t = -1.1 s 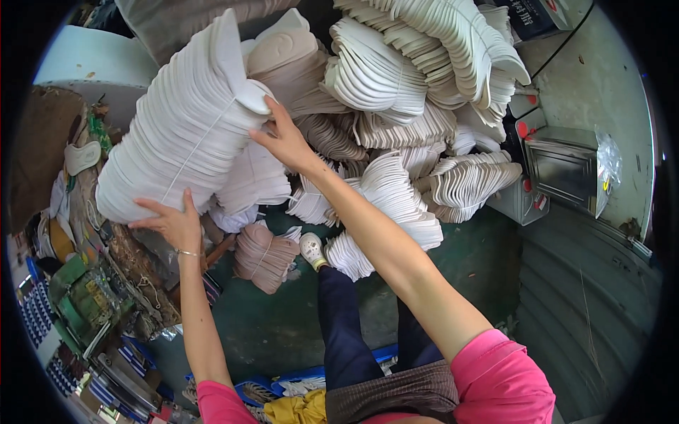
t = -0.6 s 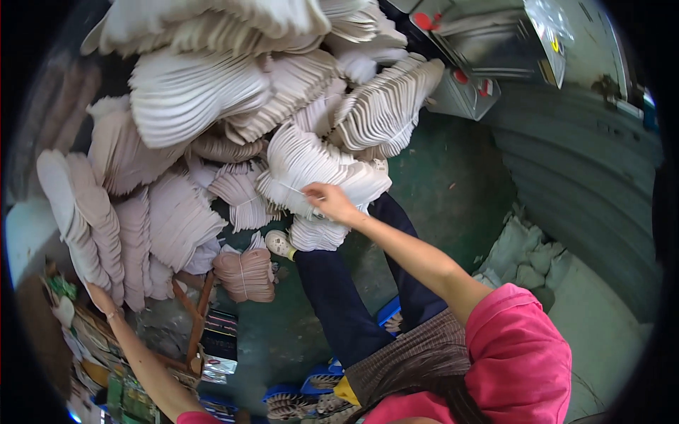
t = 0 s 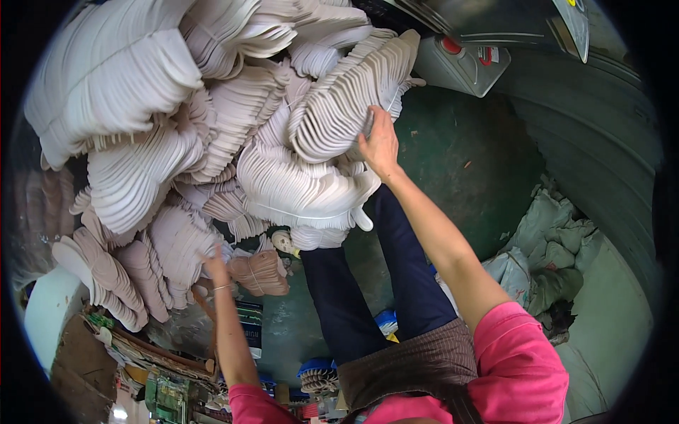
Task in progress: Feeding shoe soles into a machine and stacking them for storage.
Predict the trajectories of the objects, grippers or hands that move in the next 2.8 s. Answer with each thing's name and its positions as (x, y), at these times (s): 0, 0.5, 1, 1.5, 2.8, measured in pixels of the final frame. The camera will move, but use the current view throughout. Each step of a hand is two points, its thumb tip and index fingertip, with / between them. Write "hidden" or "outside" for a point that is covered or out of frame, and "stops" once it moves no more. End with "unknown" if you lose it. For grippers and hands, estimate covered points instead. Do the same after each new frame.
tied bundle of cream insoles: (350, 98) (349, 99) (354, 109) (348, 100) (355, 118)
curved bundle of white insoles: (303, 191) (303, 191) (302, 188) (295, 186) (295, 207)
left hand: (207, 250)/(189, 257) (308, 182)/(274, 166) (313, 187)/(272, 192) (319, 185)/(278, 211) (306, 221)/(270, 219)
right hand: (358, 134)/(368, 108) (393, 121)/(388, 111) (381, 120)/(391, 112) (373, 109)/(375, 107) (370, 215)/(363, 200)

